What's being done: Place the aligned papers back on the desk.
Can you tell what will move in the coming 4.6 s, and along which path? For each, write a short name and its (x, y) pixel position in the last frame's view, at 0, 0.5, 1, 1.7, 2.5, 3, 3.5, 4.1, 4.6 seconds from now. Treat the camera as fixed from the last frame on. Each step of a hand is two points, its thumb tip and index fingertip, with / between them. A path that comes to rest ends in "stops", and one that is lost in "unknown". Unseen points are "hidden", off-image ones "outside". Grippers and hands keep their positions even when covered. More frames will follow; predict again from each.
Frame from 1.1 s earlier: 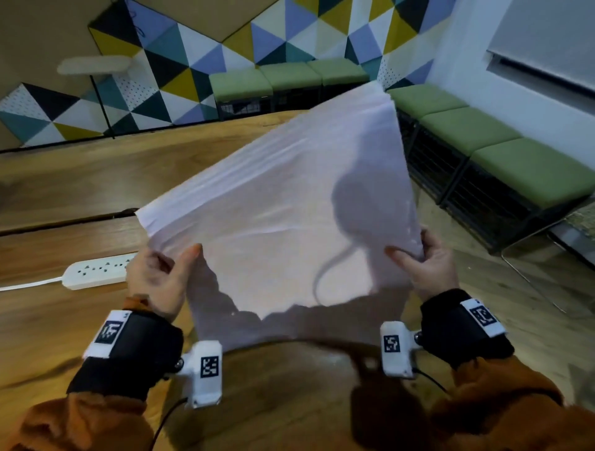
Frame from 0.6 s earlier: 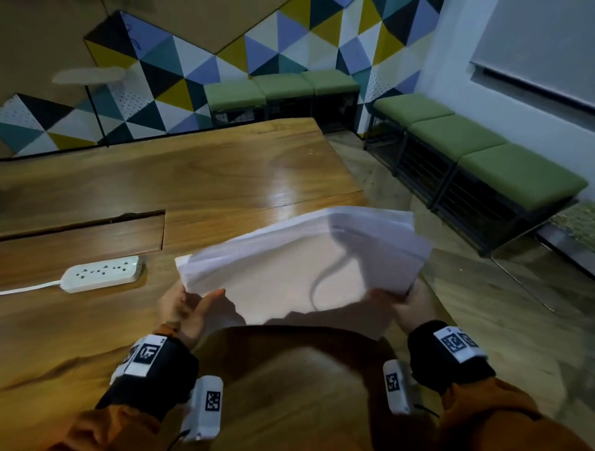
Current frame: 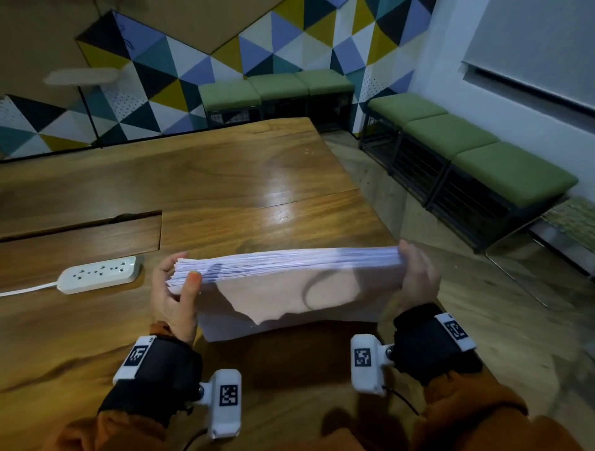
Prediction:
stack of white papers: (290, 290) (286, 287) (287, 256) (288, 283) (277, 253) (287, 246) (287, 245) (286, 245) (286, 320)
left hand: (195, 271)/(193, 248) (206, 263)/(184, 246) (208, 264)/(196, 246) (216, 291)/(209, 274) (253, 193)/(251, 186) (241, 276)/(232, 248) (240, 282)/(232, 261) (236, 290)/(228, 278) (238, 329)/(233, 328)
right hand: (397, 239)/(390, 248) (399, 258)/(391, 225) (367, 253)/(379, 238) (359, 286)/(373, 264) (325, 240)/(318, 228) (324, 285)/(326, 280) (318, 297)/(326, 284) (336, 286)/(336, 287) (336, 329)/(335, 320)

